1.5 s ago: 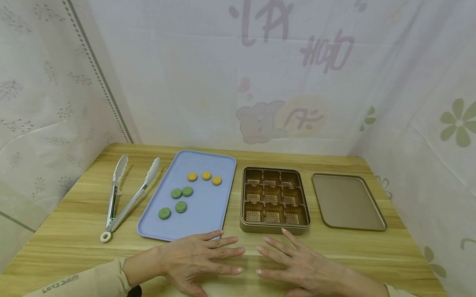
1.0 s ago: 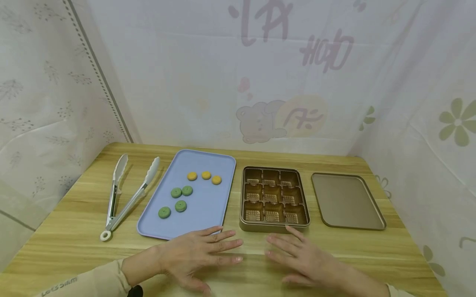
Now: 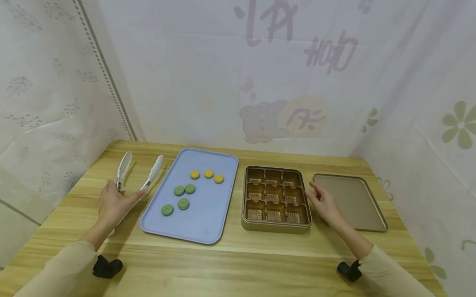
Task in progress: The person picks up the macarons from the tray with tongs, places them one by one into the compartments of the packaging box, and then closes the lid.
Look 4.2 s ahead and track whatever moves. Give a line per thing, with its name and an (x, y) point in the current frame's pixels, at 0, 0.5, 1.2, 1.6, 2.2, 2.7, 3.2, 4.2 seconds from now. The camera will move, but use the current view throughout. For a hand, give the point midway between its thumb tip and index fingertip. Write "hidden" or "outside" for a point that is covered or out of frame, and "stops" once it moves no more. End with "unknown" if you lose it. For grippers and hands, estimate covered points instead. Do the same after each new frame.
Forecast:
white-tipped metal tongs: (129, 193) (132, 191) (131, 192) (125, 207) (114, 231) (111, 235) stops
left hand: (125, 190) (127, 187) (126, 187) (124, 201) (119, 226) (119, 231) stops

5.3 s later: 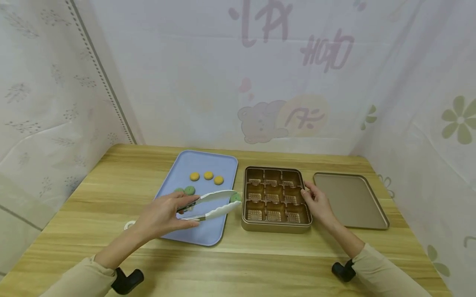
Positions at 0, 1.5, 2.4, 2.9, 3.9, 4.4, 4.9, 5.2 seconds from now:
white-tipped metal tongs: (187, 212) (220, 204) (214, 211) (165, 222) (138, 232) (137, 232) (138, 232) (147, 226)
green macaron: (236, 198) (259, 208) (255, 213) stops
green macaron: (183, 206) (183, 206) (183, 206) (183, 206) (183, 206) (182, 205) (184, 203) (193, 199)
left hand: (192, 213) (224, 210) (217, 213) (172, 219) (144, 226) (142, 226) (144, 226) (153, 222)

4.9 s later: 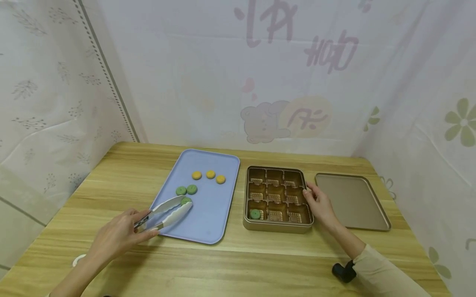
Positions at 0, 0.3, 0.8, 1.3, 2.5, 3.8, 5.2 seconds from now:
white-tipped metal tongs: (141, 229) (150, 224) (184, 213) (223, 209) (245, 209) (183, 218) (139, 214)
green macaron: (187, 201) (195, 197) (231, 191) (267, 198) hidden (275, 216) (275, 216)
left hand: (147, 223) (156, 220) (189, 211) (227, 210) (248, 212) (187, 214) (142, 210)

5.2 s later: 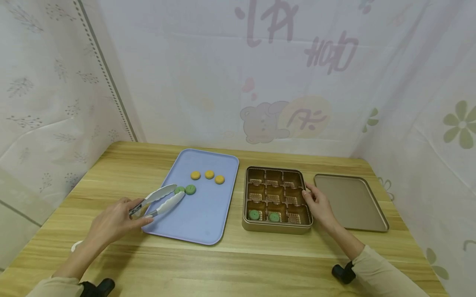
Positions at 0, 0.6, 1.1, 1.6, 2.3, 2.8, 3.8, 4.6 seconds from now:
white-tipped metal tongs: (137, 214) (137, 214) (135, 215) (150, 208) (200, 196) (219, 195) (224, 192) (217, 197)
green macaron: (179, 191) (179, 190) (178, 188) (194, 180) (243, 179) (259, 186) hidden (257, 198)
left hand: (140, 211) (141, 210) (139, 211) (153, 203) (204, 195) (222, 197) (227, 196) (219, 199)

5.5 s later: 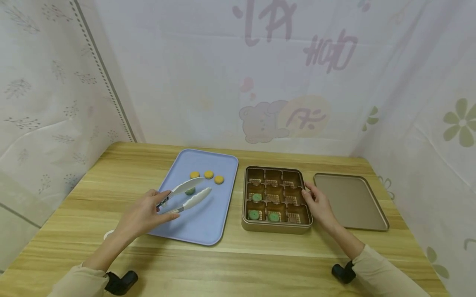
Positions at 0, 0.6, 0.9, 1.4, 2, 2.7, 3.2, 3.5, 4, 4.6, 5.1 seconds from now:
white-tipped metal tongs: (164, 208) (152, 210) (153, 209) (153, 209) (154, 209) (181, 198) (219, 194) (233, 195) (243, 195) stops
green macaron: (190, 191) (190, 191) (190, 191) (191, 188) (192, 186) (221, 175) (257, 180) (270, 185) (277, 190) (278, 191) (275, 195)
left hand: (168, 204) (154, 207) (154, 207) (155, 207) (157, 205) (184, 195) (221, 194) (235, 196) (245, 197) stops

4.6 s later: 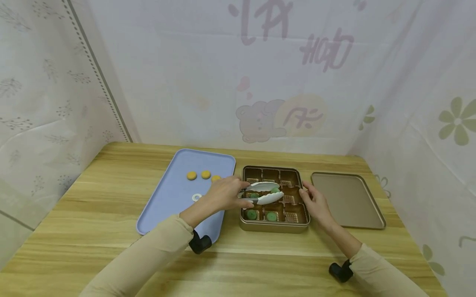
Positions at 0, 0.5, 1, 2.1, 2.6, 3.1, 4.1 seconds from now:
white-tipped metal tongs: (243, 195) (242, 195) (232, 197) (158, 195) stops
green macaron: (275, 191) (272, 194) (269, 198) stops
left hand: (245, 197) (244, 198) (232, 197) (157, 193) stops

